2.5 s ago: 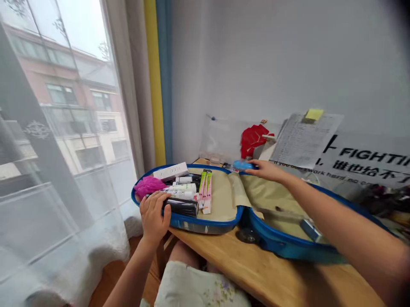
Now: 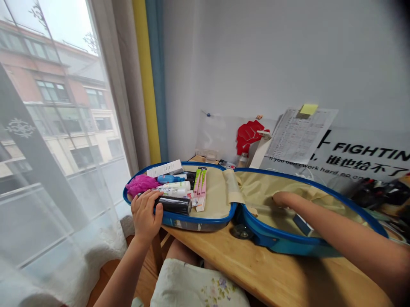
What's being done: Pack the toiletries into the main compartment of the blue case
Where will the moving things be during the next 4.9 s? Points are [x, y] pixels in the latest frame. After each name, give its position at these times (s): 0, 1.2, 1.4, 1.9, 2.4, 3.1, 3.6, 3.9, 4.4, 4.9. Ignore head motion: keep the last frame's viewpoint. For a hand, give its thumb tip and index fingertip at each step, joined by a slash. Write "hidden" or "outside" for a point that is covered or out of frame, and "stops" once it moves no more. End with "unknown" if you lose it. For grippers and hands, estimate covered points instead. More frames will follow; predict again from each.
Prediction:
small pink and white sachets: hidden [206, 196] [199, 200] stops
right hand: [260, 190]/[260, 188] [214, 197]/[208, 198] [210, 201]/[206, 203] [207, 190]/[203, 192] [218, 195]/[214, 198] [212, 185]/[206, 184] [214, 179]/[208, 178] [217, 188]/[212, 189] [214, 198]/[209, 199] [210, 196]/[205, 197]

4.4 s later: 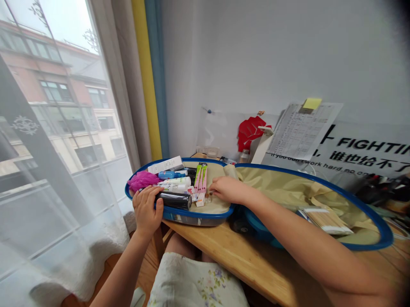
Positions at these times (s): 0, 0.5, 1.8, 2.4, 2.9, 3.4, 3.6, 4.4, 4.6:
pack of cotton swabs: [327, 220] [327, 220] [231, 168] [202, 183] stops
white box with blue arc: hidden hidden [317, 223] [317, 223] [317, 223] [315, 223] [266, 171] [197, 178] [199, 179]
right hand: [214, 193]/[210, 194] [210, 192]/[205, 193] [228, 181]/[225, 165] [199, 184]/[200, 180] [287, 182]/[290, 182] [297, 192]/[301, 191] [266, 181]/[268, 163] [202, 192]/[197, 175] [197, 188]/[195, 172]

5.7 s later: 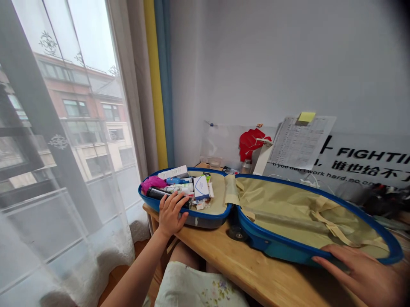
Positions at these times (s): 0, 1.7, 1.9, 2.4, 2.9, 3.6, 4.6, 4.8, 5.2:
white box with blue arc: [201, 188] [198, 174] [216, 168] [313, 238] [320, 247] [311, 244] stops
long white box: [173, 173] [173, 173] [173, 173] [173, 173] [173, 173] [173, 173] [183, 163] [188, 157] [268, 167]
blue suitcase: [234, 209] [215, 200] stops
left hand: [186, 211]/[188, 197] [204, 175]/[193, 174] [220, 175]/[212, 164] [303, 245]/[300, 228] [317, 260]/[306, 237] [320, 223]/[310, 207] [182, 167]/[181, 164] [184, 161]/[185, 154] [252, 173]/[259, 155]
right hand: [313, 260]/[321, 255] [367, 266]/[345, 233] [377, 263]/[353, 231] [377, 263]/[350, 234] [373, 261]/[348, 235] [373, 260]/[346, 236] [375, 264]/[349, 239] [371, 261]/[347, 236] [373, 259]/[346, 236]

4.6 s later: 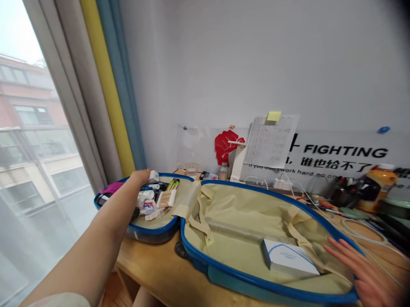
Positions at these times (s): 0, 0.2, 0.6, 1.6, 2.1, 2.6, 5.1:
long white box: [150, 176] [153, 168] [230, 178] [246, 245] [244, 246] [236, 241] [236, 241]
glossy black cylinder: [112, 208] [112, 208] [112, 208] [112, 208] [112, 208] [112, 208] [242, 254]
left hand: [151, 180]/[150, 175] [151, 173]/[152, 164] [220, 184]/[227, 161] [247, 252]/[250, 231] [235, 257]/[242, 231] [173, 201]/[183, 190] [257, 272]/[266, 241]
right hand: [353, 280]/[325, 250] [350, 278]/[323, 248] [352, 279]/[321, 248] [351, 278]/[322, 249] [348, 277]/[320, 249] [349, 277]/[321, 249] outside

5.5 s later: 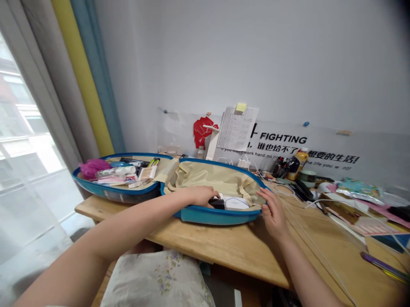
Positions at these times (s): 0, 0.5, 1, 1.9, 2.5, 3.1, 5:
slim clear bottle with white cap: hidden hidden hidden [116, 171] [136, 152] [202, 178] [197, 182]
left hand: [212, 210]/[219, 199] [206, 209]/[211, 202] [207, 207]/[213, 196] [106, 175]/[118, 167] [137, 158]/[137, 149] [201, 185]/[201, 177] [127, 174]/[133, 166]

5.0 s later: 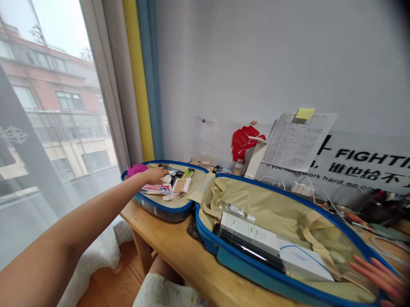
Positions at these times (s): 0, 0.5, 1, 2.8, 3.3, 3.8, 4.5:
small blue bottle: [171, 179] [171, 179] [171, 179] [171, 179] [171, 179] [171, 178] [292, 229]
white bottle with green print: [161, 178] [167, 168] [216, 172] [241, 207] [237, 205] [237, 205] hidden
left hand: [161, 183]/[168, 176] [169, 173]/[171, 166] [216, 176]/[223, 165] [245, 215]/[243, 203] [173, 178]/[176, 168] [164, 179]/[169, 173] [278, 229]/[273, 218]

